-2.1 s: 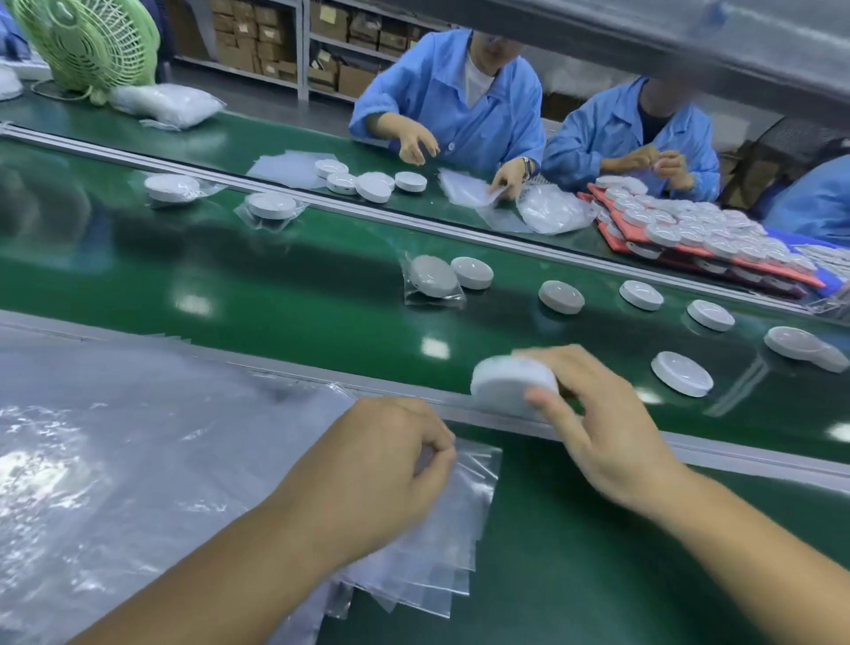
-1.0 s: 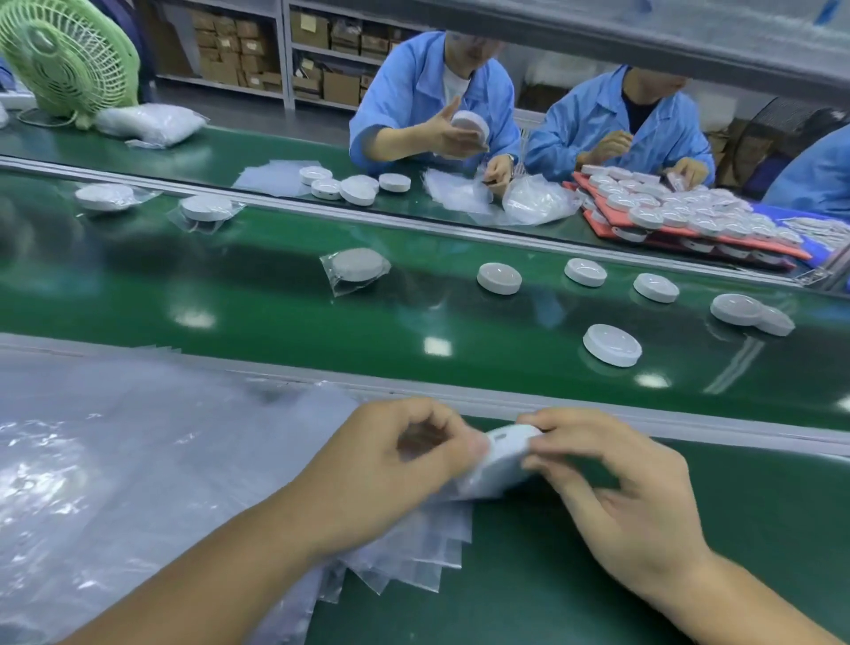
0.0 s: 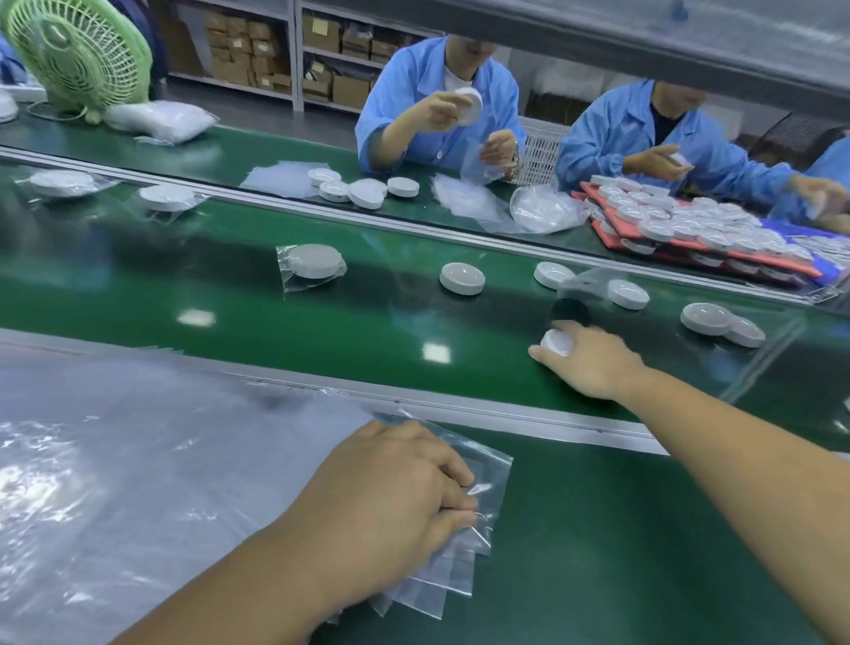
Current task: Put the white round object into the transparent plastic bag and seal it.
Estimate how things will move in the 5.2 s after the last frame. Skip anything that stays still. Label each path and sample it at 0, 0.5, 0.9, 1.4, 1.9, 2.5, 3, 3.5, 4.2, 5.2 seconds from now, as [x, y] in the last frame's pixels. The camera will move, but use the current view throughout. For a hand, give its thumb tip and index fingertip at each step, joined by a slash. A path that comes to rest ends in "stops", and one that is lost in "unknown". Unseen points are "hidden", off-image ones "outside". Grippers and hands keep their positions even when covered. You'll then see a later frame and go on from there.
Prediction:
white round disc: [370, 337] [265, 261] stops
white round disc: [558, 343] [542, 493] [501, 484] [163, 235] stops
white round disc: hidden outside outside outside outside outside outside [633, 387] hidden hidden
clear plastic bag: hidden [462, 475] [485, 491] [159, 238] stops
left hand: [489, 506]/[496, 488] [460, 442]/[473, 443] [500, 443]/[493, 408] [476, 494]/[474, 489] [474, 500]/[467, 494] [481, 498]/[480, 498] [487, 509]/[482, 505] [451, 461]/[453, 466] [493, 436]/[490, 371] [494, 423]/[472, 358]
right hand: [531, 348]/[553, 329] [550, 450]/[515, 453] [506, 459]/[498, 445] [464, 301]/[452, 303] [480, 426]/[477, 438] [498, 406]/[495, 413] [633, 346]/[674, 325] [599, 383]/[582, 349] [506, 412]/[501, 382] [500, 405]/[495, 390]

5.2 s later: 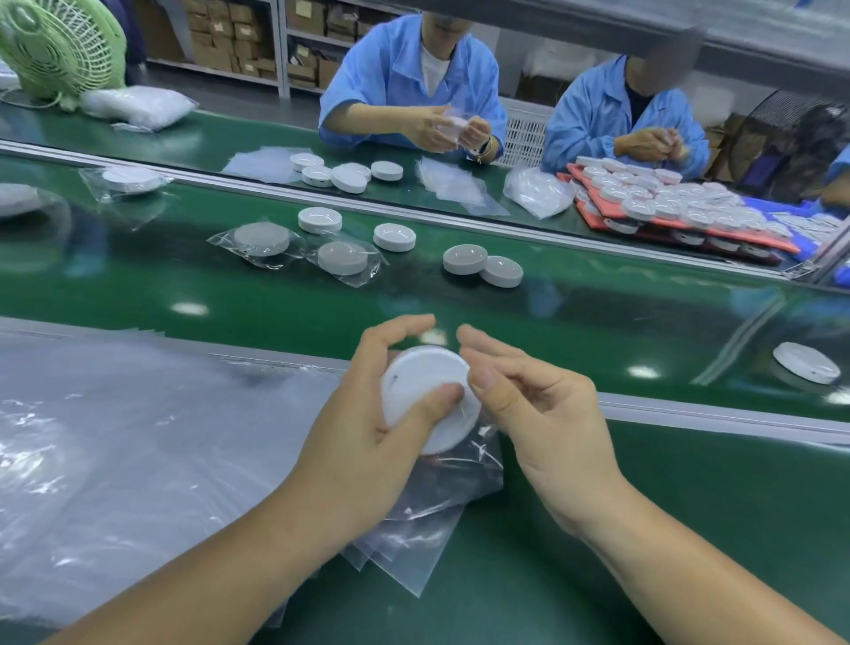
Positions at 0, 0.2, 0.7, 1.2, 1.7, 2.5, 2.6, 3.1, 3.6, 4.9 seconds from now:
white round disc: [806, 362] [806, 362] [806, 362] [806, 362] [806, 362] [806, 362] [806, 362] [663, 335] [580, 367] [427, 227]
clear plastic bag: hidden hidden hidden hidden hidden hidden [471, 486] [523, 451] [489, 423] [435, 229]
left hand: [457, 386]/[436, 325] [430, 366]/[429, 374] [446, 445]/[439, 425] [456, 462]/[462, 441] [451, 450]/[458, 414] [454, 464]/[453, 465] [470, 451]/[471, 462] [515, 432]/[512, 441] [479, 395]/[485, 405] [428, 431]/[436, 404]
right hand: [463, 368]/[459, 356] [457, 390]/[457, 390] [528, 244]/[522, 254] [458, 336]/[448, 347] [463, 442]/[454, 415] [510, 411]/[494, 389] [546, 376]/[547, 348] [651, 344]/[670, 321] [583, 394]/[549, 354] [449, 292]/[442, 279]

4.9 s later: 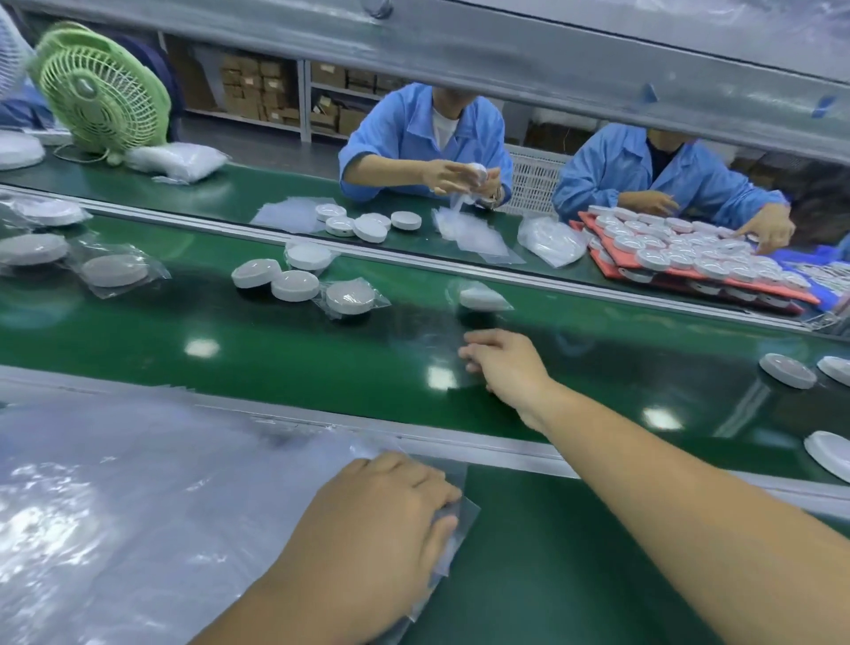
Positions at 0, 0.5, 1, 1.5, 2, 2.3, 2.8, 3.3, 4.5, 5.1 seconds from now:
white round disc: [831, 455] [831, 455] [831, 455] [831, 455] [831, 455] [831, 455] [831, 455] [665, 426] [534, 383] [509, 312]
white round disc: hidden outside outside outside outside outside outside outside outside [625, 399]
clear plastic bag: hidden hidden hidden hidden hidden hidden [518, 604] [488, 580] [542, 392] [508, 313]
left hand: [456, 505]/[462, 471] [455, 521]/[456, 497] [468, 525]/[462, 483] [465, 529]/[460, 493] [466, 529]/[460, 494] [463, 523]/[462, 492] [464, 526]/[457, 523] [456, 542]/[453, 533] [489, 479]/[482, 450] [479, 510]/[490, 493]
right hand: [471, 349]/[464, 335] [464, 530]/[455, 466] [475, 511]/[468, 476] [485, 496]/[479, 486] [488, 492]/[482, 484] [488, 492]/[482, 484] [563, 446]/[556, 433] [645, 401]/[644, 394] [530, 330]/[534, 355] [602, 400]/[614, 381]

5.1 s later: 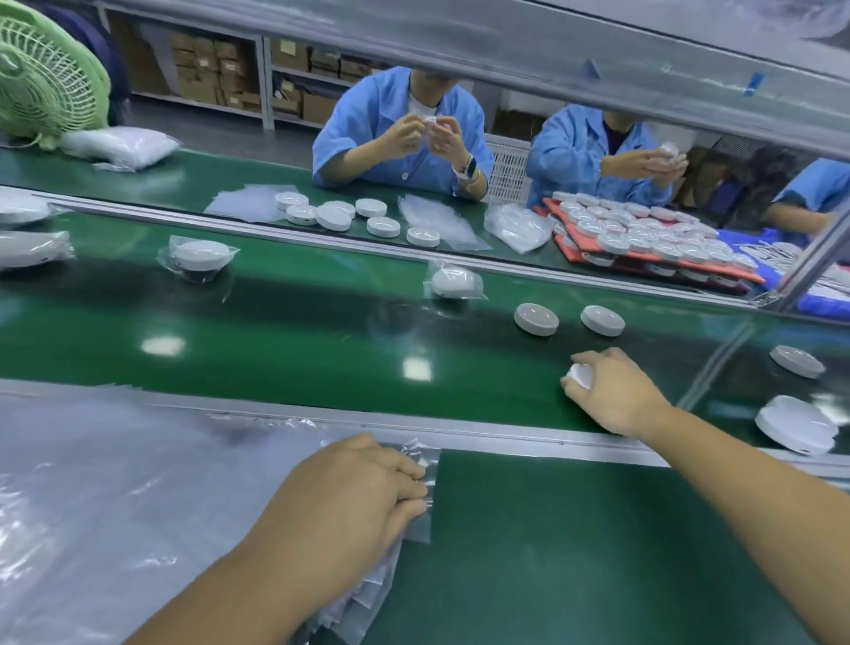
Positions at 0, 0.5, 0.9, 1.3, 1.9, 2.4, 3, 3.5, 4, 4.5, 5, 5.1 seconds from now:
white round disc: [582, 376] [496, 511] [462, 515] [400, 363] [268, 277] stops
white round disc: [537, 319] [537, 319] [537, 319] [537, 319] [445, 302] [448, 454] [467, 475] [445, 521] [478, 392] [501, 305] stops
white round disc: [793, 430] [793, 430] [793, 430] [793, 430] [793, 430] [793, 430] [793, 430] [793, 430] [793, 430] [586, 422] [507, 564] [528, 568]
clear plastic bag: [416, 481] [444, 511] [441, 509] [400, 365] [270, 279] stops
clear plastic bag: hidden hidden hidden hidden [380, 437] [392, 475] [456, 504] [450, 520] [516, 289] [499, 303] stops
left hand: [440, 492]/[452, 475] [430, 463]/[446, 467] [447, 449]/[442, 418] [400, 428]/[396, 414] [426, 523]/[424, 535] [400, 446]/[412, 447] [449, 440]/[446, 407] [425, 425]/[431, 434] [437, 519]/[437, 525] [436, 508]/[435, 520] [436, 473]/[444, 475] [455, 478]/[469, 471]
right hand: [564, 380]/[576, 362] [474, 478]/[451, 461] [444, 463]/[444, 424] [440, 332]/[439, 355] [448, 309]/[469, 302] [493, 459]/[458, 433] [447, 462]/[443, 413] [450, 441]/[453, 453] [497, 309]/[495, 310] [557, 407]/[568, 390] [489, 497]/[468, 493] [482, 501]/[482, 496]

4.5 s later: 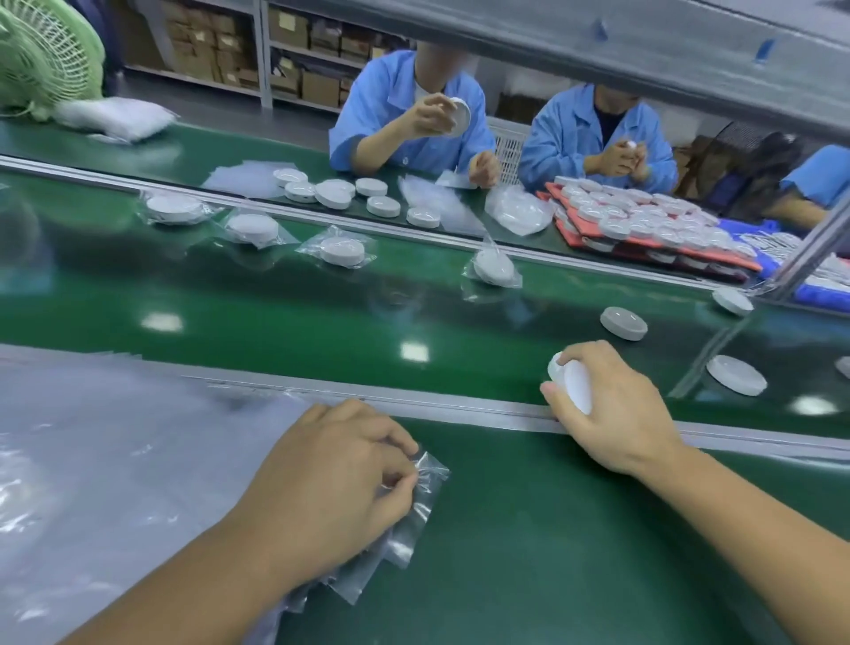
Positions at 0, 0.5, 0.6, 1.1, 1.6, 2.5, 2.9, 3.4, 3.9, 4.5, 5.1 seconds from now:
white round disc: [572, 386] [461, 495] [476, 492] [444, 423] [491, 260] stops
white round disc: [644, 363] [644, 363] [644, 363] [644, 363] [474, 362] [510, 444] [581, 432] [485, 467] [430, 421] [412, 250] [412, 250]
white round disc: [623, 323] [623, 323] [623, 323] [623, 323] [623, 323] [623, 323] [623, 323] [623, 323] [623, 323] [410, 282] [473, 415]
clear plastic bag: [420, 485] [417, 488] [422, 494] [451, 438] [488, 259] stops
clear plastic bag: hidden hidden hidden hidden hidden [426, 474] [457, 535] [432, 479] [422, 451] [413, 252] [413, 252]
clear plastic bag: hidden hidden hidden hidden hidden hidden hidden hidden hidden [364, 422] [384, 430]
left hand: [421, 477]/[420, 491] [421, 443]/[430, 445] [441, 447]/[455, 442] [427, 413]/[427, 390] [419, 480]/[433, 437] [471, 488]/[489, 424] [473, 501]/[456, 514] [428, 444]/[437, 448] [437, 408]/[434, 382] [413, 498]/[413, 503] [399, 423]/[410, 429]
right hand: [548, 384]/[559, 368] [475, 468]/[453, 462] [467, 471]/[467, 465] [449, 359]/[477, 391] [449, 364]/[461, 350] [506, 436]/[535, 407] [583, 420]/[556, 409] [515, 475]/[487, 464] [442, 417]/[440, 377] [397, 289]/[410, 297] [474, 436]/[448, 412]

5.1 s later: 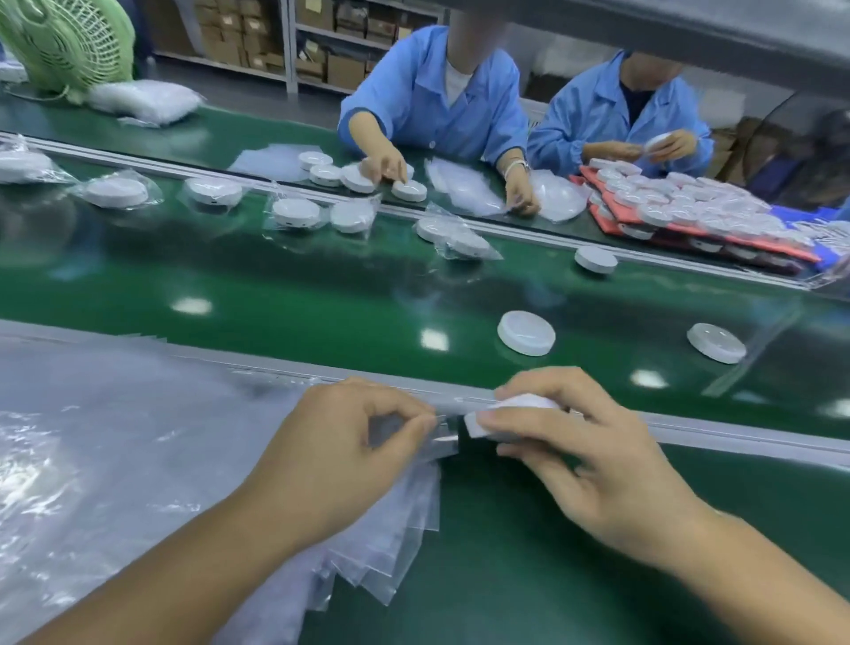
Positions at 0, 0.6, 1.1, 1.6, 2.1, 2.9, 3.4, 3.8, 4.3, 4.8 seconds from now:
white round disc: [515, 416] [492, 442] [445, 476] [446, 359] [447, 243] stops
white round disc: [526, 332] [526, 332] [526, 332] [526, 332] [492, 335] [547, 428] [522, 437] [509, 401] [506, 310] [505, 269]
white round disc: [716, 343] [716, 343] [716, 343] [716, 343] [716, 343] [716, 343] [716, 343] [716, 343] [716, 343] [494, 355]
clear plastic bag: [425, 436] [472, 482] [456, 479] [485, 232] [449, 245] stops
clear plastic bag: hidden hidden hidden [441, 469] [442, 459] [496, 445] [519, 468] [520, 421] [524, 252] [506, 271]
left hand: [428, 418]/[439, 424] [487, 504]/[492, 418] [451, 389]/[418, 418] [459, 503]/[459, 495] [451, 474]/[450, 486] [530, 458]/[516, 366] [516, 347]/[471, 384] [520, 306]/[479, 349] [433, 468]/[448, 453] [433, 486]/[432, 492]
right hand: [508, 434]/[481, 409] [521, 468]/[518, 407] [466, 433]/[456, 418] [495, 257]/[487, 266] [506, 286]/[476, 301] [539, 389]/[545, 362] [526, 417]/[513, 379] [536, 338]/[518, 378] [523, 255]/[531, 266] [482, 331]/[487, 327]

